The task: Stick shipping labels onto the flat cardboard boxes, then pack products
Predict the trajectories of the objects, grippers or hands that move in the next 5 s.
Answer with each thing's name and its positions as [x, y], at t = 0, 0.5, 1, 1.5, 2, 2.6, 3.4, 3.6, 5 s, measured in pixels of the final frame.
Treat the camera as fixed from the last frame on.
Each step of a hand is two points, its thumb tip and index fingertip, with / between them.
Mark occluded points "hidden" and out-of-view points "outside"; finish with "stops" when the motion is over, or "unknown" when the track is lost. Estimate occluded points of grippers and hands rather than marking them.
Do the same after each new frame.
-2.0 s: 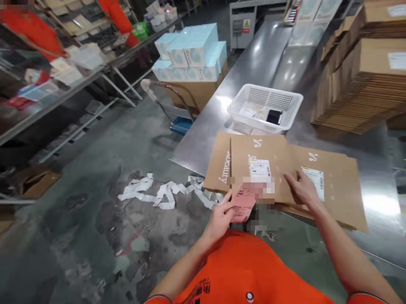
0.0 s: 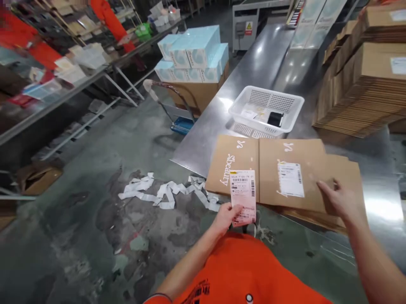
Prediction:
strip of shipping labels: [243, 198] [247, 210] [226, 210] [209, 187] [252, 212] [260, 215] [237, 216] [233, 216] [255, 211]
flat Sbeauty cardboard box: [298, 182] [320, 187] [320, 187] [320, 187] hidden hidden hidden hidden hidden
flat Sbeauty cardboard box: [233, 163] [233, 163] [233, 163] [233, 163] [319, 185] [291, 180] [291, 180] [291, 180] hidden
flat cardboard box with slogan: hidden hidden hidden hidden [238, 165] [238, 165] [238, 165] [238, 165] [323, 185]
white shipping label: [278, 178] [314, 186] [314, 186] [314, 186] hidden hidden hidden hidden hidden
white shipping label: hidden hidden [233, 169] [234, 171] [312, 188] [301, 183] [301, 183] [301, 183] hidden
white shipping label: hidden hidden hidden hidden hidden hidden hidden [241, 185] [319, 188]
left hand: [243, 206]/[245, 207] [251, 210]/[246, 199] [223, 215]/[223, 216] [212, 194]/[213, 193] [257, 217]/[256, 222] [261, 220]/[254, 208] [236, 214]/[233, 220] [233, 218]/[230, 213] [257, 221]/[255, 228]

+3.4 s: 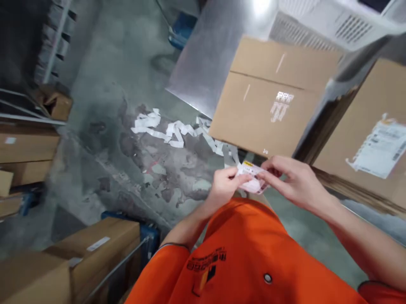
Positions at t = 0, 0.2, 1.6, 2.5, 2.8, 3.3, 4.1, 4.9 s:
strip of shipping labels: [251, 178] [245, 173] [280, 178] [232, 170] [220, 128] [267, 152] [252, 158] [217, 127]
flat cardboard box with slogan: [273, 100] [273, 100] outside outside outside outside hidden hidden
flat cardboard box with slogan: hidden hidden [270, 106] [270, 106] [270, 106] [380, 124] outside outside
white shipping label: hidden [266, 137] outside outside outside hidden hidden hidden
white shipping label: hidden hidden hidden [262, 113] [262, 110] [351, 135] outside outside
left hand: [251, 176]/[245, 179] [244, 176]/[241, 169] [283, 193]/[273, 194] [227, 172]/[226, 173] [213, 135]/[217, 136] [256, 164]/[254, 167] [250, 147]/[240, 156] [220, 135]/[221, 134]
right hand: [260, 173]/[261, 176] [274, 118]/[275, 123] outside [268, 99]/[278, 80] [238, 131]/[242, 112] outside [260, 135]/[263, 142] [263, 131]/[276, 113]

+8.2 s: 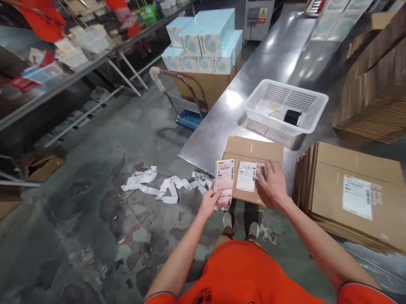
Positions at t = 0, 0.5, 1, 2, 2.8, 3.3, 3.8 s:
strip of shipping labels: [223, 183] [309, 198] [300, 230] [223, 187] [312, 207] [284, 223] [248, 206]
flat cardboard box with slogan: [254, 169] [346, 184] [349, 189] [349, 189] hidden hidden hidden
flat cardboard box with slogan: hidden [256, 170] [256, 170] [256, 170] [349, 188] stops
white shipping label: [247, 177] [342, 191] [356, 197] [356, 197] hidden hidden hidden
white shipping label: hidden hidden hidden [251, 169] [350, 195] stops
left hand: [224, 189]/[223, 188] [305, 212]/[298, 211] [305, 237]/[289, 213] [221, 194]/[222, 194] [313, 214]/[305, 215] [266, 215]/[272, 210] [240, 197]/[240, 208]
right hand: [256, 175]/[260, 165] outside [305, 209]/[298, 210] [233, 187]/[233, 172] outside [293, 202]/[292, 206] [253, 179]/[255, 184]

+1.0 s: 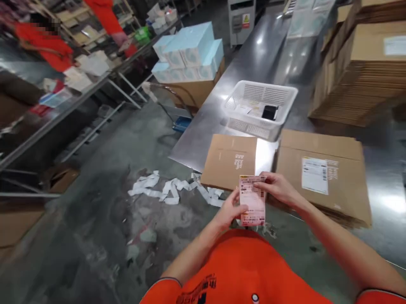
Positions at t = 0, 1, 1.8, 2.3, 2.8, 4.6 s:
strip of shipping labels: [252, 201] [202, 178] [265, 182] [243, 199] [221, 190] [280, 197]
flat cardboard box with slogan: [230, 161] [230, 161] [315, 168] [319, 167] [319, 167] hidden
flat cardboard box with slogan: hidden hidden [228, 161] [228, 161] [228, 161] [317, 171]
white shipping label: hidden [227, 160] [311, 172] [311, 172] [311, 172] hidden
white shipping label: hidden hidden hidden hidden [228, 181] [325, 176]
left hand: [252, 204]/[249, 190] [199, 183]/[202, 184] [261, 186]/[263, 191] [226, 192]/[239, 191] [212, 183]/[215, 193] [284, 204]/[281, 207]
right hand: [252, 183]/[253, 186] [212, 177]/[212, 165] [355, 180]/[357, 176] [247, 179]/[252, 184] [224, 167]/[228, 172] [335, 189]/[354, 168]

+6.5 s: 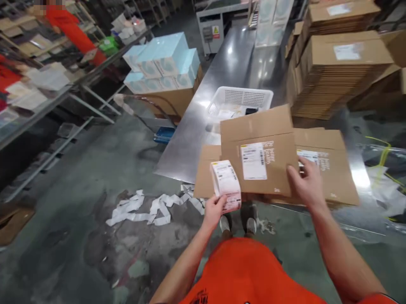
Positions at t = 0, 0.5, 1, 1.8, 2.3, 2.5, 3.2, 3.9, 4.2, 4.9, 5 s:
strip of shipping labels: [226, 185] [279, 196] [222, 208] [195, 189] [202, 198] [259, 181] [228, 203] [199, 198] [188, 196] [279, 186] [270, 195]
flat cardboard box with slogan: [260, 154] [320, 164] [303, 161] [303, 161] [303, 161] hidden hidden hidden hidden hidden hidden
flat cardboard box with slogan: [207, 169] [207, 169] [207, 169] [207, 169] [229, 171] [300, 153] [297, 157] [297, 157] [297, 157] hidden hidden
flat cardboard box with slogan: hidden hidden hidden hidden hidden [220, 170] [220, 170] [220, 170] [222, 173] [309, 159] [311, 158]
white shipping label: [254, 161] [315, 167] [311, 166] [311, 166] [311, 166] hidden hidden hidden hidden hidden hidden
white shipping label: hidden hidden hidden [218, 171] [223, 176] [290, 159] [308, 163] [308, 163] [308, 163] hidden hidden
white shipping label: hidden hidden hidden hidden hidden hidden hidden [216, 175] [218, 180] [313, 165] [311, 162]
left hand: [228, 195]/[230, 196] [277, 206]/[276, 207] [219, 202]/[216, 197] [193, 196]/[196, 198] [206, 205]/[208, 206] [252, 193]/[253, 195] [224, 196]/[221, 202] [195, 202]/[197, 201] [192, 201]/[193, 203] [282, 198]/[280, 201] [271, 206]/[270, 210]
right hand: [288, 167]/[292, 157] [316, 177]/[321, 155] [221, 199]/[226, 201] [206, 187]/[207, 173] [251, 176]/[254, 165] [325, 167]/[334, 154] [226, 192]/[230, 196] [209, 195]/[207, 183] [238, 179]/[242, 169] [325, 171]/[333, 150] [292, 180]/[288, 157]

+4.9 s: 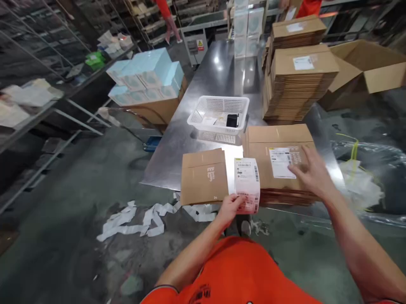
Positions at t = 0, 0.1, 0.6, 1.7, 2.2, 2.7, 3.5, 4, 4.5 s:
strip of shipping labels: [247, 185] [241, 194] [198, 215] [180, 194] [191, 191] [232, 209] [200, 223] [180, 197] [216, 181]
flat cardboard box with slogan: [204, 177] [204, 177] [204, 177] [204, 177] [229, 154] [285, 152] [285, 152] [285, 152] hidden
white shipping label: hidden hidden hidden [200, 179] [221, 164] [279, 156] [279, 156] [279, 156] hidden
left hand: [247, 196]/[249, 199] [239, 204]/[241, 208] [197, 224]/[197, 210] [181, 198]/[183, 197] [191, 196]/[194, 195] [226, 219]/[227, 224] [196, 225]/[197, 228] [182, 203]/[181, 201] [213, 192]/[217, 193]
right hand: [284, 167]/[291, 148] [254, 179]/[253, 158] [194, 197]/[203, 199] [205, 189]/[205, 179] [247, 170]/[253, 157] [236, 192]/[235, 177] [201, 172]/[202, 165] [208, 187]/[209, 180] unknown

